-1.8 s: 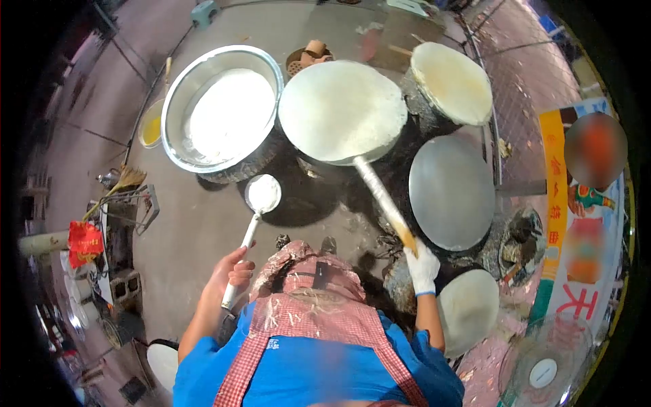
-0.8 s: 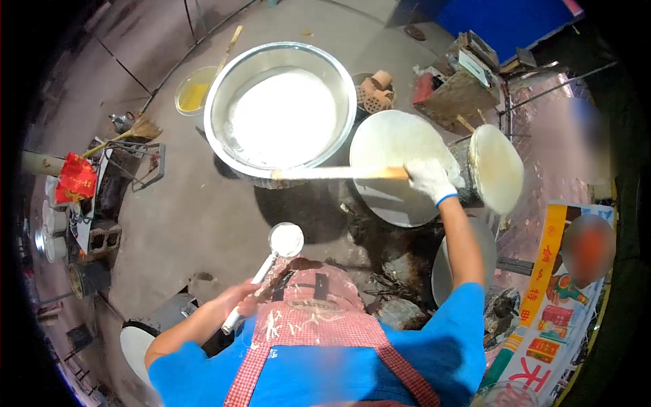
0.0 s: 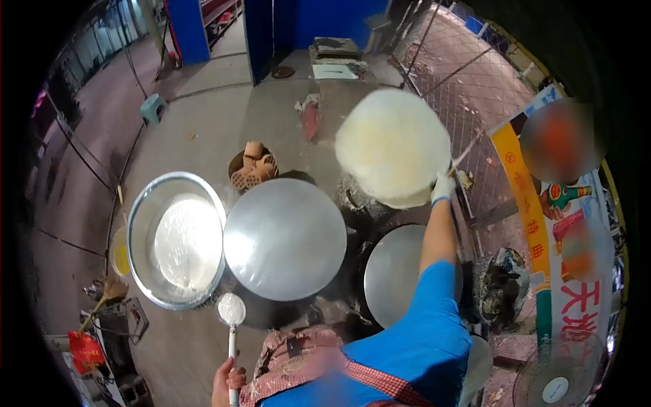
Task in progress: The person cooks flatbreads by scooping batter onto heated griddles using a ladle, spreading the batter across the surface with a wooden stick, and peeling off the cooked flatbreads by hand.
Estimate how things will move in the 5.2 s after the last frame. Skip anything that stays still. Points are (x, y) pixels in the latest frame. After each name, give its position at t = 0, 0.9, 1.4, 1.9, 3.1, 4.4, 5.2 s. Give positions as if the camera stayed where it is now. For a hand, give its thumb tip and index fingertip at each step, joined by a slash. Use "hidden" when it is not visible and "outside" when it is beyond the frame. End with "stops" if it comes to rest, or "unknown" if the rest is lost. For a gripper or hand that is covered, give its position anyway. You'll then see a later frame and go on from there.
metal ladle with white handle: (233, 341) (153, 288) (163, 273) (73, 259) (266, 358) (363, 268) (348, 286)
long flat wooden spreading stick: (463, 156) (181, 245) (175, 266) (123, 242) (309, 392) (451, 312) (435, 291)
thin round cooked flatbread: (393, 144) (395, 159) stops
left hand: (228, 358)/(235, 352) (157, 299)/(159, 296) (166, 280)/(167, 278) (76, 263)/(78, 267) (259, 351)/(265, 363) (325, 295)/(341, 276) (316, 318)/(326, 297)
right hand: (438, 170)/(441, 168) (205, 242)/(211, 236) (186, 281)/(196, 277) (147, 275)/(150, 262) outside (427, 331)/(430, 328) (430, 328)/(427, 328)

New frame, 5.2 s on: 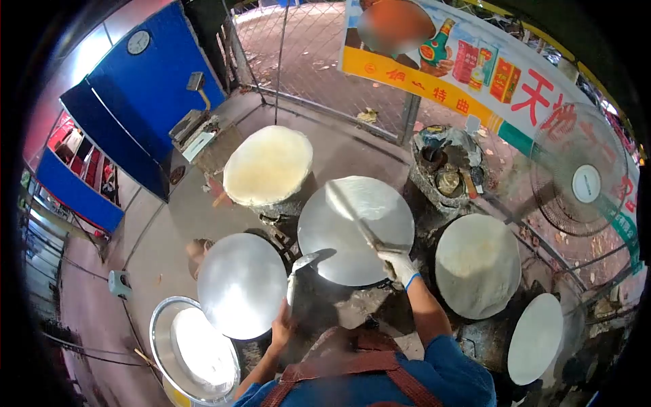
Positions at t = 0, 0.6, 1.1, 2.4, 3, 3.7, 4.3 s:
metal ladle with white handle: (292, 280) (288, 316) (286, 323) (276, 352) (252, 371) (265, 374) (291, 360)
long flat wooden spreading stick: (359, 224) (378, 205) (351, 234) (358, 255) (343, 294) (342, 291) (394, 259)
left hand: (292, 321)/(283, 300) (304, 353)/(292, 337) (303, 359)/(290, 343) (293, 385)/(275, 370) (257, 401)/(251, 380) (263, 401)/(265, 388) (285, 389)/(286, 379)
right hand: (386, 254)/(386, 255) (401, 232)/(403, 237) (397, 245)/(398, 249) (411, 245)/(417, 246) (362, 335)/(369, 329) (366, 318)/(373, 310) (402, 296)/(406, 297)

